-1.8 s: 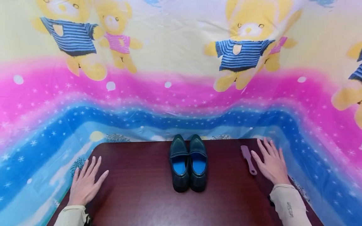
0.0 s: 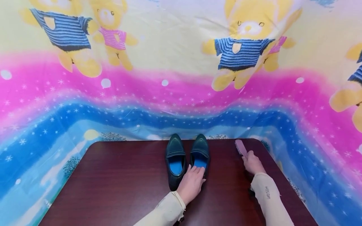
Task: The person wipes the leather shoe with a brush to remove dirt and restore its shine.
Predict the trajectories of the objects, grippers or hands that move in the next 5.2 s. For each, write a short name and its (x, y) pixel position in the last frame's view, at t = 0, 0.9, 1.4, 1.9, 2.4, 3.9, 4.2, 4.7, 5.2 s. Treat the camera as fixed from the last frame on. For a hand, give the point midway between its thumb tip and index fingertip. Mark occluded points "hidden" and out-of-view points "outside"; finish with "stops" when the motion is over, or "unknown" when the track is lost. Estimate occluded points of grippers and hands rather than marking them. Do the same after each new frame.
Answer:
dark green leather loafer: (199, 160) (218, 166) (222, 170) (220, 168) stops
pink shoe brush: (243, 151) (247, 149) (244, 147) (230, 153) (224, 155) (211, 172) (221, 167) (216, 169) (208, 172)
left hand: (206, 178) (211, 178) (212, 167) (208, 162) (210, 168) (208, 171) stops
right hand: (248, 157) (251, 156) (247, 154) (235, 163) (230, 165) (218, 180) (228, 177) (223, 178) (217, 182)

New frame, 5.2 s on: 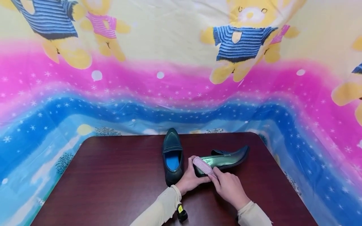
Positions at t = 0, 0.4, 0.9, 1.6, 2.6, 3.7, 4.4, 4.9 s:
pink shoe brush: (205, 168) (220, 163) (205, 167) (218, 162) (207, 167) (220, 162) (226, 162) (228, 159)
right hand: (214, 178) (227, 174) (214, 176) (226, 172) (217, 176) (227, 173) (234, 173) (235, 171)

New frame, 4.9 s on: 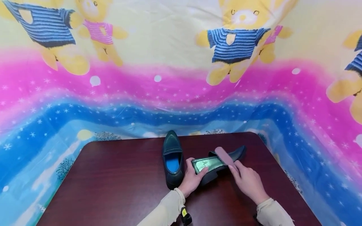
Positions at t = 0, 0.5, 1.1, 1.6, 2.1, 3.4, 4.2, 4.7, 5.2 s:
pink shoe brush: (227, 159) (220, 165) (226, 161) (218, 166) (229, 161) (228, 162) (228, 165) (230, 165) (245, 159)
left hand: (203, 164) (203, 164) (203, 164) (203, 164) (202, 164) (205, 163) (212, 165) stops
right hand: (234, 171) (229, 176) (234, 174) (226, 177) (237, 173) (235, 173) (235, 176) (236, 174) (251, 166)

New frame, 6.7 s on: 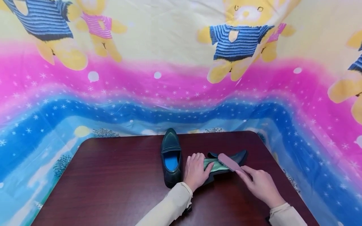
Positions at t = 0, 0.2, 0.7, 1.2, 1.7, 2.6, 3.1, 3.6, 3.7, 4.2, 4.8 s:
pink shoe brush: (232, 164) (229, 165) (242, 158) (226, 166) (240, 159) (236, 162) (238, 163) (252, 159) (249, 158) (241, 165) (250, 159)
left hand: (211, 165) (211, 164) (211, 165) (211, 165) (211, 165) (219, 166) (217, 167) stops
right hand: (240, 171) (236, 171) (248, 165) (236, 174) (246, 166) (243, 169) (245, 169) (258, 164) (256, 165) (248, 172) (257, 165)

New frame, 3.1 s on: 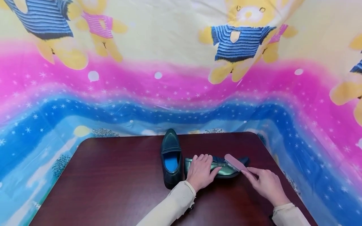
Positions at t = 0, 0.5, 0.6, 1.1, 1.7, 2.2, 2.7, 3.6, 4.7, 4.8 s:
pink shoe brush: (238, 164) (253, 160) (249, 159) (241, 167) (251, 160) (239, 167) (252, 160) (244, 164) (253, 157) (253, 156)
right hand: (246, 171) (259, 166) (256, 166) (248, 174) (257, 166) (246, 173) (258, 166) (252, 171) (259, 165) (258, 164)

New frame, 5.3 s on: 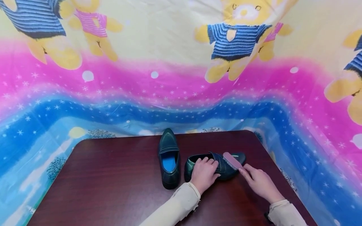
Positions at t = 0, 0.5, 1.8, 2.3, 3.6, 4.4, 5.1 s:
pink shoe brush: (235, 163) (234, 167) (239, 166) (244, 165) (251, 159) (246, 161) (232, 155)
left hand: (221, 171) (216, 166) (212, 169) stops
right hand: (244, 173) (241, 179) (247, 175) (251, 173) (255, 167) (251, 168) (238, 159)

